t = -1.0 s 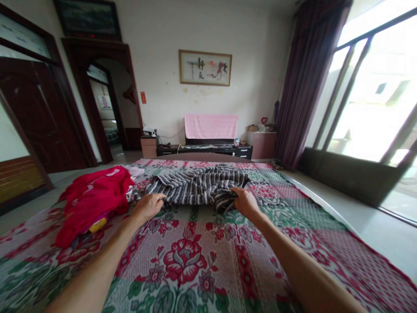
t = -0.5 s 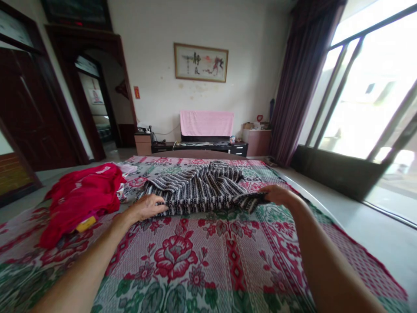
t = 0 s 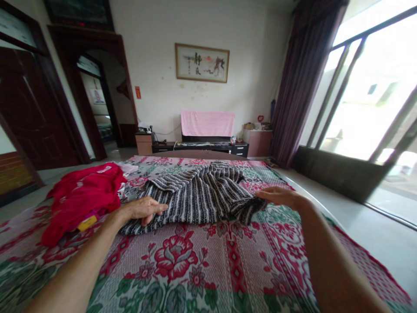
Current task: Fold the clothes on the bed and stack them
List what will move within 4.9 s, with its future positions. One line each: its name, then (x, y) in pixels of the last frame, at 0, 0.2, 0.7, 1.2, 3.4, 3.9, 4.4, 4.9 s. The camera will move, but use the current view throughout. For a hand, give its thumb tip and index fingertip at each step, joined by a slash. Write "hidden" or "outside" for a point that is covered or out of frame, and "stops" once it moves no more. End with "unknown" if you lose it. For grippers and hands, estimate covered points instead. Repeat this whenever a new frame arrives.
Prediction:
left hand: (167, 207)/(157, 219) (165, 214)/(159, 219) (172, 192)/(173, 189) unknown
right hand: (255, 193)/(256, 202) (257, 182)/(255, 196) (236, 195)/(236, 193) (235, 197)/(236, 192) (240, 170)/(241, 169) (243, 188)/(250, 192) (253, 192)/(255, 190) (228, 210)/(224, 203)

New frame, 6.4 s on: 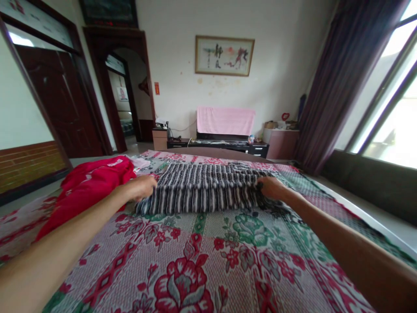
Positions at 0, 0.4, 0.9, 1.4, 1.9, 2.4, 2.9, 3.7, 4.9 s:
black and white striped knit top: (208, 188) (203, 170) (206, 177) (207, 184) (206, 184) stops
left hand: (148, 186)/(153, 185) (154, 176)/(160, 173) (147, 189)/(152, 187) (175, 190)/(180, 186) (183, 196)/(182, 192) (182, 196)/(182, 192) (183, 196)/(183, 193) (183, 196)/(184, 193) (238, 203)/(241, 206)
right hand: (264, 187)/(256, 185) (249, 174)/(242, 165) (270, 185)/(262, 182) (265, 190)/(262, 196) (254, 188)/(254, 188) (279, 175)/(278, 177) (263, 193)/(262, 192) (268, 201)/(261, 203) (271, 191)/(267, 193)

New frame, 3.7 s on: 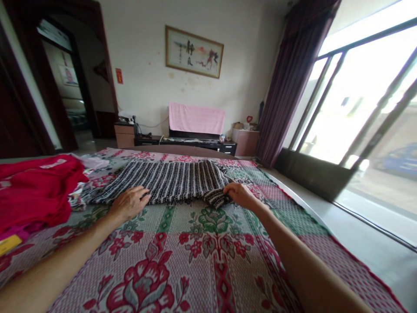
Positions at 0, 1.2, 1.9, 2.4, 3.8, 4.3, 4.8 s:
left hand: (149, 196)/(151, 192) (204, 196)/(207, 199) (200, 191)/(204, 193) (198, 196)/(207, 194) (203, 206)/(203, 199) (166, 202)/(170, 196) (107, 202)/(117, 193)
right hand: (230, 191)/(224, 194) (231, 182)/(228, 184) (226, 195)/(221, 194) (232, 192)/(230, 193) (234, 191)/(236, 199) (212, 201)/(210, 199) (213, 204)/(210, 191)

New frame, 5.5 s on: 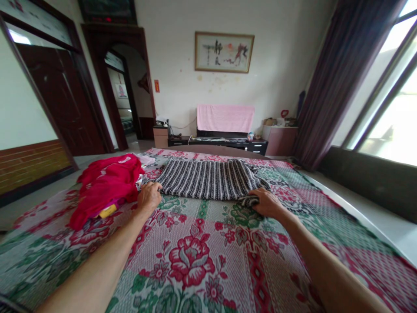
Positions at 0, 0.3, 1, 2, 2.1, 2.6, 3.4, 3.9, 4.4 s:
left hand: (155, 191)/(161, 188) (165, 192)/(168, 192) (167, 191)/(168, 185) (147, 188)/(148, 183) (149, 187)/(150, 185) (146, 180)/(146, 181) (160, 184)/(161, 182) (155, 183)/(158, 182) (152, 184)/(156, 181)
right hand: (256, 205)/(248, 194) (242, 203)/(233, 192) (239, 186)/(241, 189) (240, 185)/(243, 189) (240, 185)/(243, 189) (243, 187)/(246, 191) (224, 185)/(218, 184) (205, 186)/(201, 184) (184, 189)/(182, 191)

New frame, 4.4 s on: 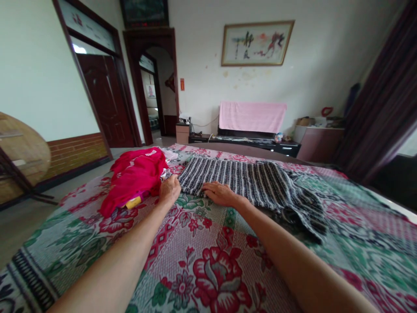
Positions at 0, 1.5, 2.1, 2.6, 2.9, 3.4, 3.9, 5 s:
black and white striped knit top: (235, 182) (234, 181) (237, 181) (237, 184) (236, 190) (238, 190) (238, 193) (238, 195)
left hand: (175, 180)/(178, 177) (183, 187)/(188, 188) (186, 185)/(189, 185) (182, 192)/(187, 195) (180, 195)/(184, 198) (200, 184)/(201, 187) (210, 182)/(211, 179) (179, 182)/(174, 186)
right hand: (208, 189)/(204, 191) (247, 206)/(240, 205) (262, 206)/(251, 203) (269, 212)/(256, 213) (265, 219)/(255, 221) (231, 240)/(215, 228) (231, 240)/(215, 228) (195, 240)/(189, 223)

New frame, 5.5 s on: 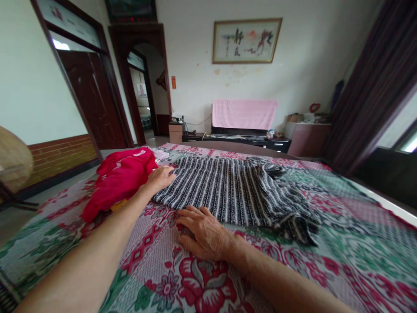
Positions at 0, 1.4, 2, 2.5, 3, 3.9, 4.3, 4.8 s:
left hand: (174, 176)/(174, 171) (216, 202)/(216, 192) (250, 200)/(246, 192) (250, 200)/(247, 193) (250, 199)/(247, 193) (249, 200)/(247, 193) (295, 239)/(289, 211) (278, 201)/(278, 210)
right hand: (179, 240)/(174, 227) (311, 196)/(313, 200) (285, 191)/(282, 190) (305, 187)/(301, 189) (281, 175)/(283, 185) (300, 183)/(294, 181) (300, 205)/(292, 204) (309, 206)/(297, 206)

